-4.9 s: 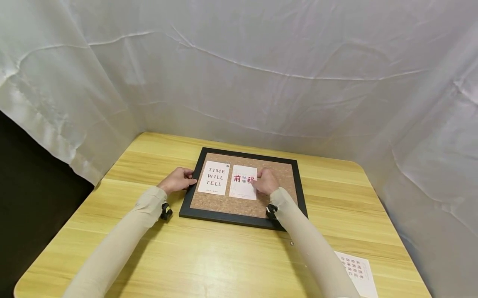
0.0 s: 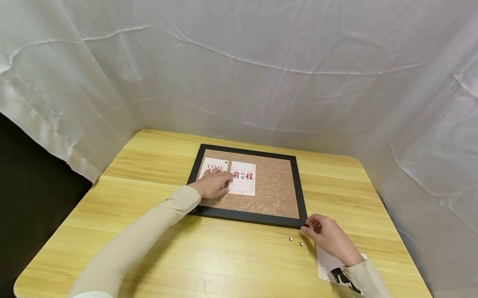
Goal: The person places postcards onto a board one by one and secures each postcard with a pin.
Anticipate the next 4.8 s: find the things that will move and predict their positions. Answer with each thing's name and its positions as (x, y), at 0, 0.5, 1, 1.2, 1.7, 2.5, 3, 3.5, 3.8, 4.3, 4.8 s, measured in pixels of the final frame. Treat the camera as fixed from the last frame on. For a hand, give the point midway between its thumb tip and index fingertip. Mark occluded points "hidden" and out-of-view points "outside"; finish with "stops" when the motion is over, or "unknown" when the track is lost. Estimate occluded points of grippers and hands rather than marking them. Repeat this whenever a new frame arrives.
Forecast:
small silver thumbtack: (301, 243) hidden hidden hidden hidden hidden (297, 230) (296, 221) (294, 217) (293, 208) (289, 195)
right hand: (304, 228) (304, 239) (303, 244) (303, 244) (303, 244) (302, 239) (299, 231) (298, 223) (296, 219) (295, 210) (291, 197)

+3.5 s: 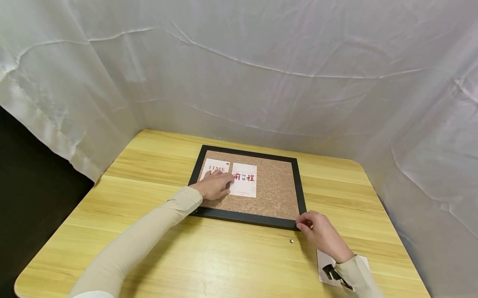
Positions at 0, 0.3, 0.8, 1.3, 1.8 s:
small silver thumbtack: (297, 223) (295, 219) (294, 210) (290, 197) hidden
right hand: (298, 225) (297, 220) (296, 211) (292, 198) unknown

